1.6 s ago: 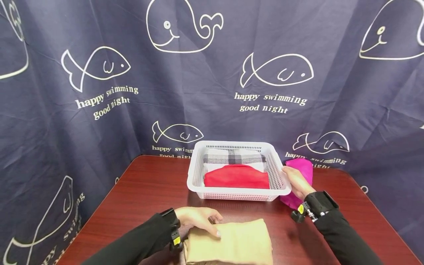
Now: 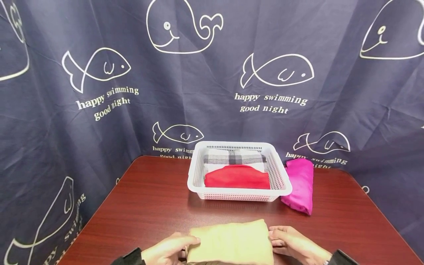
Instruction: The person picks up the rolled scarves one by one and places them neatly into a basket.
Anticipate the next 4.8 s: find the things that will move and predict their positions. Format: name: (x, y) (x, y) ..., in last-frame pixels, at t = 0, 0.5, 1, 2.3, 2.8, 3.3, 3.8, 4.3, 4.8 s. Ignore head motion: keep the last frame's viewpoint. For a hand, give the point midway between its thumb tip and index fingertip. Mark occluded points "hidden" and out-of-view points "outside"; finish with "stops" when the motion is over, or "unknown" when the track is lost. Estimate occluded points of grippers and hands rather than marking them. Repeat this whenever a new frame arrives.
folded beige scarf: (231, 244) (232, 244) (232, 243) (238, 202) (241, 178) (241, 163) (241, 162) (238, 168) (238, 171)
right hand: (267, 237) (259, 244) (260, 241) (270, 198) (273, 174) (273, 158) (269, 159) (263, 163) (262, 168)

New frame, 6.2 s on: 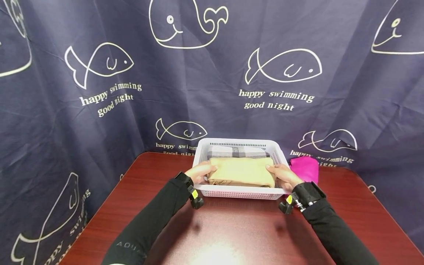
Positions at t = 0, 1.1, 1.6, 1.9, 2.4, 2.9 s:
left hand: (215, 168) (198, 155) (191, 160) (195, 164) stops
right hand: (263, 169) (276, 166) (303, 163) (319, 172) (311, 185) (303, 188)

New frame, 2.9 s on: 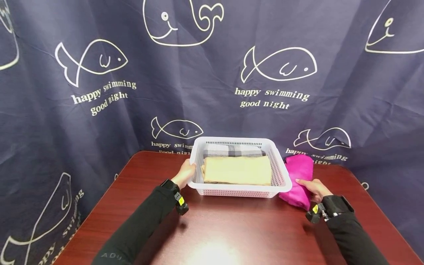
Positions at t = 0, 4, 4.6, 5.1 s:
folded magenta scarf: (298, 180) (270, 236) (254, 241) (247, 242)
right hand: (299, 186) (284, 250) (261, 246) (251, 243)

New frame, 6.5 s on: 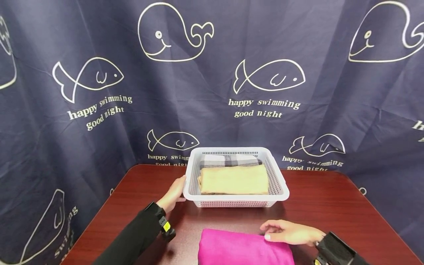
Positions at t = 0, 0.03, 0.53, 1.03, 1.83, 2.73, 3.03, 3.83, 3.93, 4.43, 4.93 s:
folded magenta scarf: (245, 250) (245, 250) (245, 250) (245, 250) (239, 253) (241, 241) (239, 231) (237, 189) (237, 184) (237, 162) (237, 141)
left hand: (184, 180) (183, 181) (184, 216) (201, 240) (208, 255) (204, 236) (202, 224) (199, 184) (199, 179) (201, 155) (201, 137)
right hand: (263, 238) (265, 236) (289, 243) (283, 252) (265, 257) (263, 232) (261, 221) (263, 182) (263, 177) (263, 155) (262, 132)

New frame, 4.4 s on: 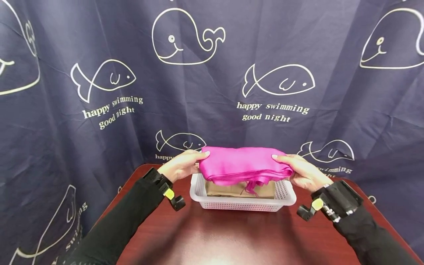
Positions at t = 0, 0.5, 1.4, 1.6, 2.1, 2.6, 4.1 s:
folded magenta scarf: (245, 165) (245, 143) (240, 143) (240, 144) (241, 148) (241, 155) (239, 160)
left hand: (209, 157) (209, 138) (209, 138) (210, 140) (211, 144) (209, 150) (213, 159)
right hand: (271, 158) (270, 136) (264, 132) (264, 135) (263, 141) (266, 148) (262, 157)

